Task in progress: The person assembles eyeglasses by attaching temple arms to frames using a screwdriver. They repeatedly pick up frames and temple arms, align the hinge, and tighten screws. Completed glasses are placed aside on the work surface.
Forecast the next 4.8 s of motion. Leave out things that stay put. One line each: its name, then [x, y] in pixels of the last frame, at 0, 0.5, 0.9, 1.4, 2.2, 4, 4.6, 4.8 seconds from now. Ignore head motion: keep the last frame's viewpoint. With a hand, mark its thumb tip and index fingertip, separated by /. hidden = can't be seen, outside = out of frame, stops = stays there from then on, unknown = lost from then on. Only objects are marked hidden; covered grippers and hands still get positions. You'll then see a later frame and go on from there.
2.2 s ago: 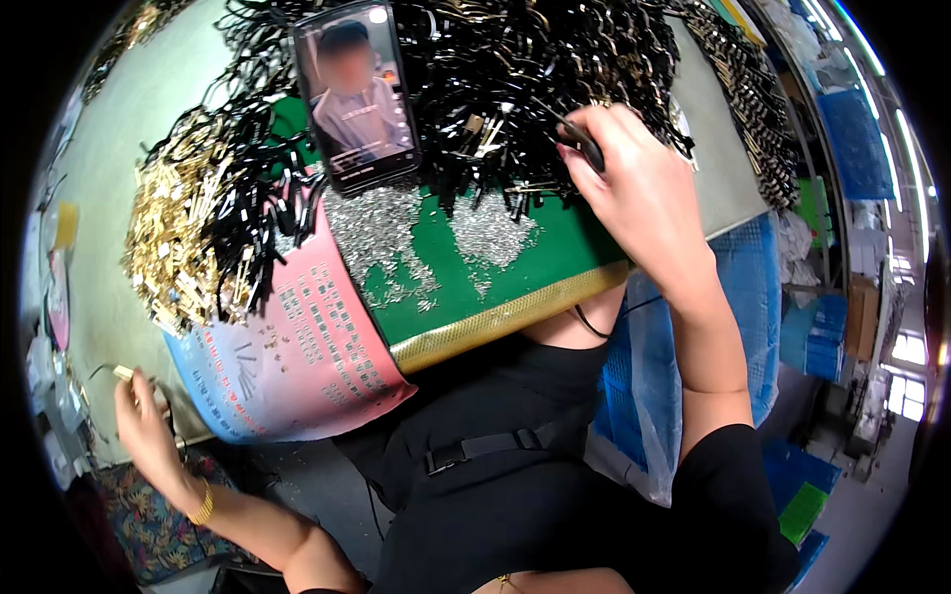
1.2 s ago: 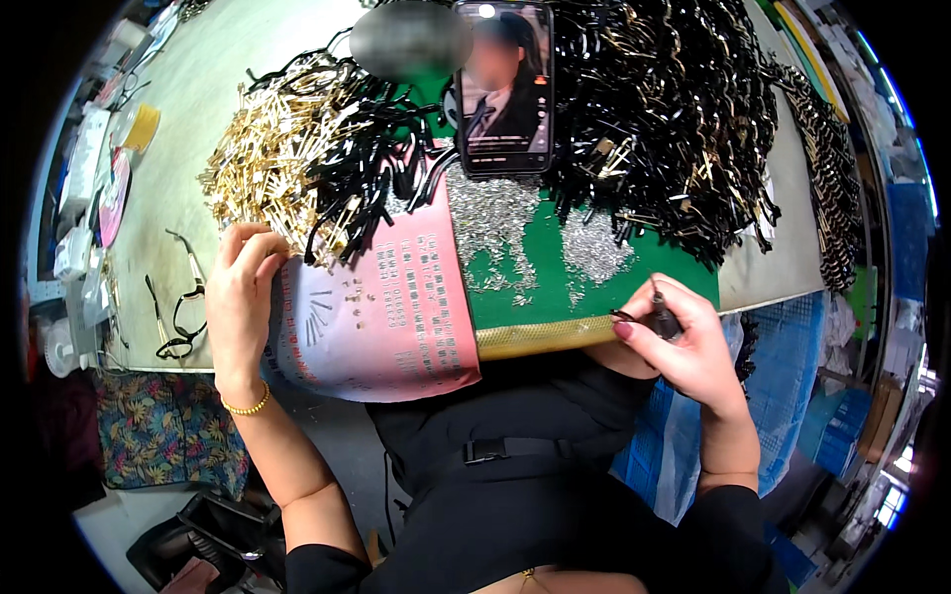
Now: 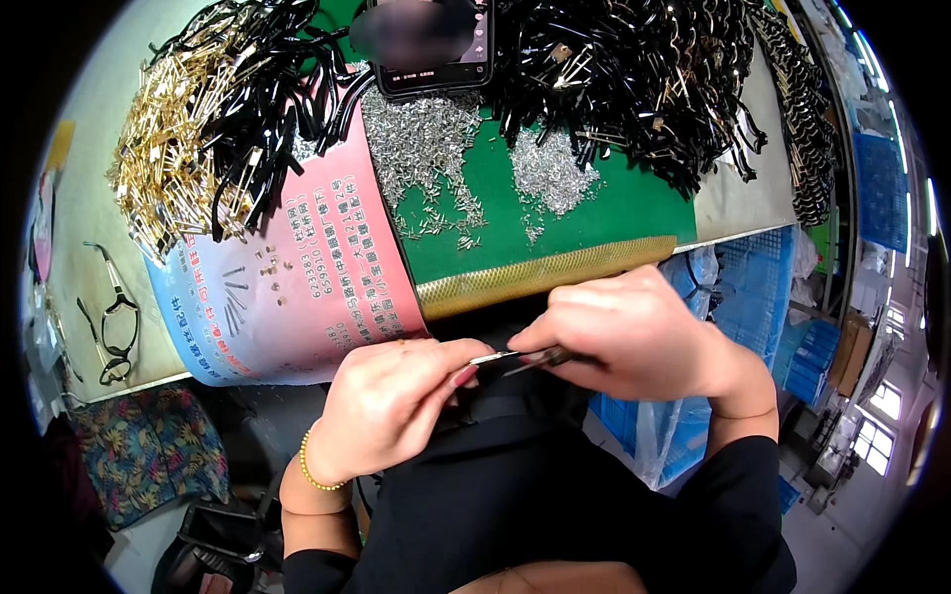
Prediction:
black electric screwdriver: [562, 356] [579, 248] [575, 246] [569, 243] [542, 332] [670, 236] [611, 260] [599, 266]
black temple arm: [528, 356] [423, 191] [435, 169] [375, 199] [436, 184] [96, 382] [396, 402] [427, 423]
black temple arm: hidden hidden hidden hidden hidden [645, 230] [602, 221] [585, 223]
gold metal hinge piece: [487, 358] [423, 277] [428, 258] [385, 282] [412, 258] hidden [450, 363] hidden
gold metal hinge piece: hidden hidden hidden hidden hidden [124, 268] [497, 298] [506, 297]
left hand: [462, 367]/[481, 348] [428, 290]/[440, 275] [436, 270]/[447, 257] [390, 287]/[408, 272] [413, 276]/[409, 245] [112, 284]/[122, 262] [489, 317]/[500, 287] [501, 316]/[506, 295]
right hand: [556, 371]/[524, 347] [562, 274]/[523, 236] [563, 272]/[513, 231] [562, 269]/[503, 229] [481, 299]/[445, 252] [618, 229]/[627, 228] [542, 249]/[545, 239] [532, 257]/[536, 248]

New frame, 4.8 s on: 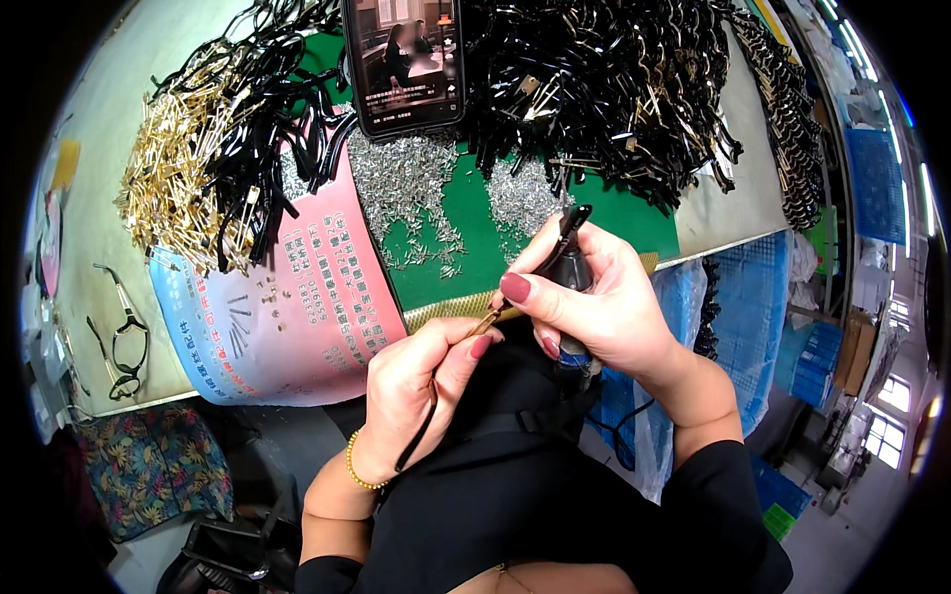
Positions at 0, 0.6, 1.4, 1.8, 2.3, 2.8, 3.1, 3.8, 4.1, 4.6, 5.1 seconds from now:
black electric screwdriver: [571, 290] [602, 265] [587, 310] [577, 338] [593, 325] [579, 258] outside [511, 299] [546, 279] [546, 276] [537, 273]
black temple arm: [416, 438] [359, 411] [422, 350] [394, 347] [477, 361] [370, 368] [304, 370] [307, 387] [258, 365] [179, 304] [207, 245]
black temple arm: [556, 249] [401, 237] [487, 206] [462, 219] [500, 220] [342, 229] [243, 243] [274, 206] [163, 292] [157, 275] [190, 209]
gold metal hinge piece: hidden hidden hidden hidden hidden hidden hidden hidden hidden [243, 318] [257, 286]
gold metal hinge piece: [487, 321] [420, 304] [482, 278] [452, 284] [474, 280] [370, 272] [303, 268] [278, 269] [266, 270] [240, 257] [267, 226]
left hand: [483, 339]/[487, 319] [425, 313]/[427, 295] [484, 291]/[492, 271] [455, 300]/[465, 271] [474, 301]/[472, 260] [395, 280]/[403, 247] [314, 281]/[319, 249] [322, 271]/[330, 243] [281, 277]/[291, 248] [254, 258]/[253, 230] [282, 237]/[291, 214]
right hand: [505, 284]/[512, 275] [578, 292]/[547, 259] [574, 290]/[538, 253] [538, 316]/[496, 266] [547, 310]/[509, 263] [570, 273]/[564, 210] outside [529, 322]/[504, 289] [548, 300]/[489, 266] [543, 297]/[483, 258] [536, 298]/[464, 251]

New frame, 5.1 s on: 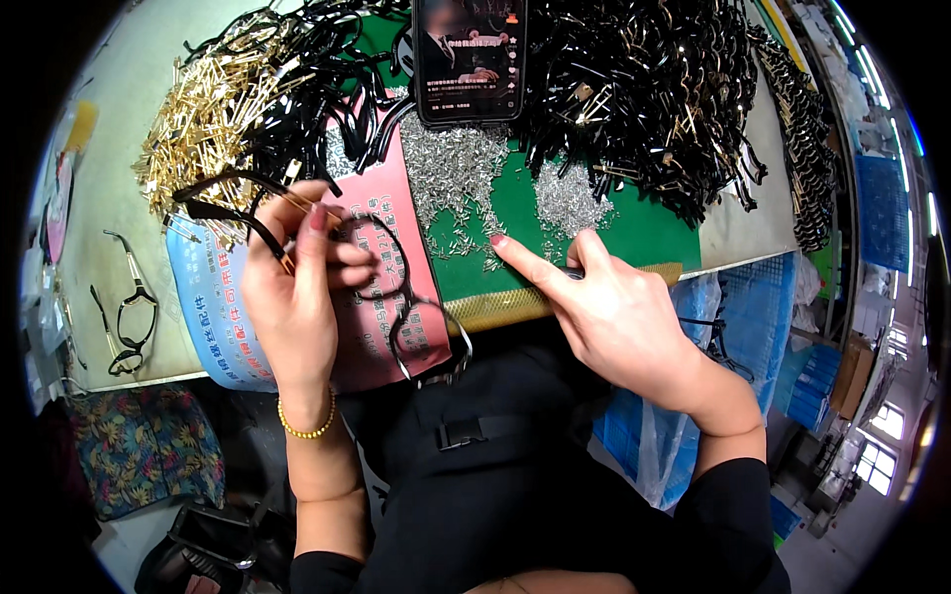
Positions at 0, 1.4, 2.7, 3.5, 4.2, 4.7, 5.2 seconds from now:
black electric screwdriver: [574, 273] [504, 284] [470, 282] [491, 290] [556, 272] [519, 309] [519, 313]
black temple arm: [238, 217] [360, 229] [345, 232] [390, 231] [223, 367] [375, 450] [314, 439]
black temple arm: [223, 177] [344, 249] [347, 208] [214, 196] [225, 126] [238, 122] [238, 109]
black eyeglass frame: [407, 298] [421, 370] [423, 370] [384, 267] [382, 250] [374, 242] [378, 238]
gold metal hinge piece: [288, 264] hidden hidden hidden [295, 324] [398, 390] [385, 355]
gold metal hinge piece: [305, 203] [399, 251] hidden [308, 171] [317, 144] [322, 138] [335, 127]
left hand: [321, 215]/[331, 194] [390, 279]/[403, 262] [385, 268]/[398, 254] [367, 257]/[366, 217] [269, 335]/[258, 309] [418, 361]/[398, 366] [401, 359]/[379, 359]
right hand: [569, 298]/[507, 246] [510, 303]/[438, 277] [474, 296]/[458, 239] [508, 301]/[459, 248] [542, 287]/[493, 246] [519, 337]/[444, 298] [507, 342]/[420, 316]

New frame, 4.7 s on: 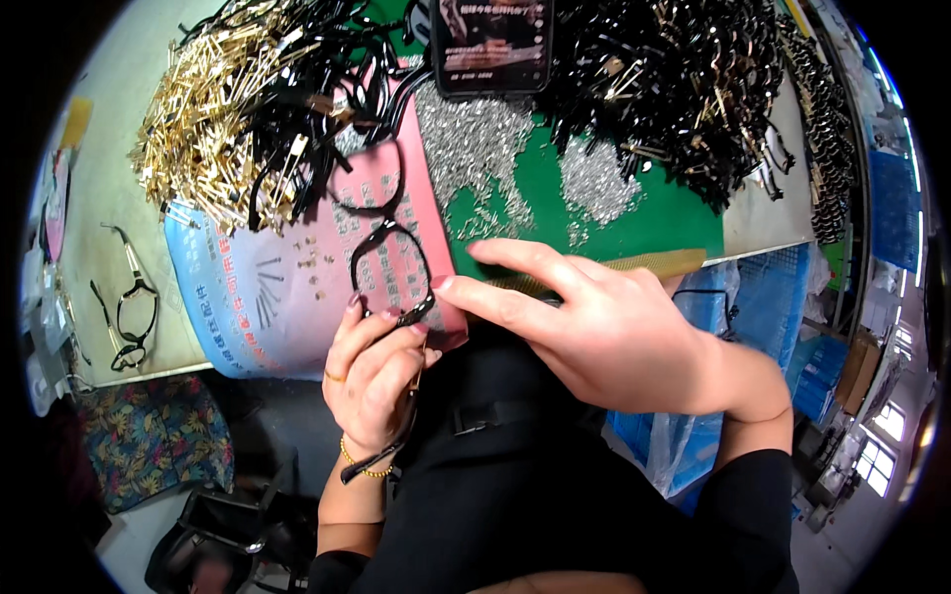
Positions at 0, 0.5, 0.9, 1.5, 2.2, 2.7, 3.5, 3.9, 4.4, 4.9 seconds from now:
black electric screwdriver: [547, 296] [545, 299] [556, 300] [610, 278] [460, 199] [592, 236] [673, 90] [732, 240] [639, 316] [631, 367]
black temple arm: [389, 443] [325, 433] [349, 419] [336, 426] hidden hidden hidden hidden hidden hidden
black temple arm: [238, 92] [238, 78] [210, 103] [209, 105] hidden hidden hidden hidden hidden hidden
black temple arm: hidden hidden hidden hidden hidden hidden hidden [693, 213] [576, 306] [596, 367]
gold metal hinge piece: [415, 379] [401, 341] [402, 340] [396, 349] hidden hidden hidden hidden hidden hidden
gold metal hinge piece: hidden hidden hidden hidden hidden hidden hidden hidden [530, 322] [559, 373]
left hand: [435, 347]/[415, 353] [417, 346]/[395, 347] [399, 341]/[400, 331] [396, 333]/[397, 333] [204, 304]/[181, 300] [153, 218]/[137, 205] [166, 213]/[157, 231] [195, 231]/[192, 218] [511, 337]/[525, 323] [525, 385]/[545, 369]
right hand: [544, 324]/[468, 282] [530, 328]/[440, 301] [524, 328]/[442, 308] [481, 320]/[446, 294] [479, 213]/[483, 197] [561, 240]/[562, 221] [674, 107]/[690, 108] [697, 236]/[695, 209] [583, 330]/[564, 295] [595, 383]/[615, 361]

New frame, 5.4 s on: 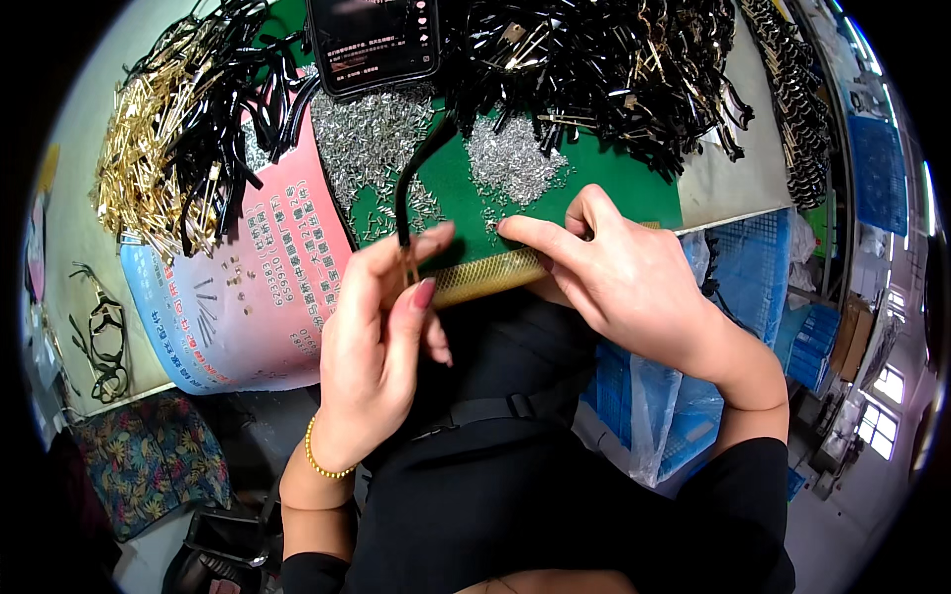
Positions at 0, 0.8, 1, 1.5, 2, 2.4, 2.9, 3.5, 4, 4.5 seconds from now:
black electric screwdriver: [587, 235] [545, 321] [551, 335] [557, 331] [352, 198] [268, 119] [526, 245] [660, 75] [274, 255] [432, 138]
black temple arm: [412, 169] [426, 179] [439, 177] [463, 182] [239, 223] [154, 223] [105, 226] [81, 342] [166, 378] [189, 378]
black temple arm: hidden hidden hidden hidden hidden hidden [390, 180] [628, 33] hidden hidden
gold metal hinge piece: [410, 267] [408, 260] [413, 259] [428, 260] hidden hidden hidden hidden hidden hidden
gold metal hinge piece: hidden hidden hidden hidden hidden hidden hidden [105, 262] [181, 272] [191, 267]
left hand: [413, 285]/[416, 239] [411, 279]/[423, 254] [419, 279]/[426, 249] [429, 284]/[427, 242] [281, 289]/[258, 247] [119, 275]/[111, 264] [120, 241]/[113, 242] [98, 291]/[107, 283] [177, 300]/[172, 265] [193, 292]/[198, 256]
right hand: [569, 264]/[523, 227] [495, 290]/[446, 232] [491, 295]/[447, 244] [504, 293]/[463, 247] [355, 217]/[343, 167] [287, 133]/[283, 94] [412, 229]/[404, 232] [619, 70]/[618, 35] [328, 243]/[288, 187] [291, 204]/[285, 185]

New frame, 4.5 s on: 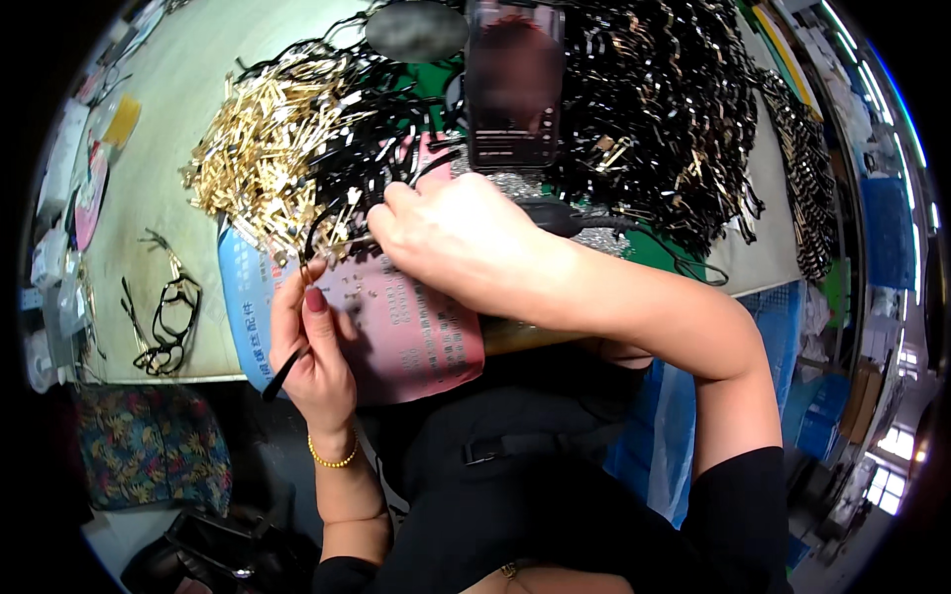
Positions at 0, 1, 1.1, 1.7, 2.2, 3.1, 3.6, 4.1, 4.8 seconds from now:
black electric screwdriver: [538, 217] [610, 379] [618, 368] [639, 286] [637, 306] [630, 349] [612, 334] [646, 56] [574, 254]
black temple arm: [282, 373] [532, 453] [531, 448] [489, 347] [462, 336] [504, 335] [412, 339] [312, 341] [364, 476]
black temple arm: [334, 212] [576, 376] [567, 368] [553, 254] [524, 229] [551, 239] [426, 223] [279, 216] [314, 393]
gold metal hinge piece: [308, 276] [546, 379] [544, 374] [547, 309] [518, 294] [529, 292] [437, 274] [335, 256] hidden
left hand: [308, 298]/[314, 268] [504, 385]/[528, 363] [503, 381]/[526, 361] [554, 317]/[553, 319] [521, 304]/[527, 296] [529, 312]/[529, 279] [500, 312]/[514, 284] [350, 271]/[357, 242] [398, 384]/[408, 355]
right hand: [417, 245]/[415, 229] [601, 396]/[576, 354] [600, 392]/[578, 343] [618, 307]/[590, 273] [613, 312]/[580, 273] [600, 325]/[562, 283] [592, 345]/[591, 278] [624, 53]/[646, 50] [513, 199]/[516, 207]

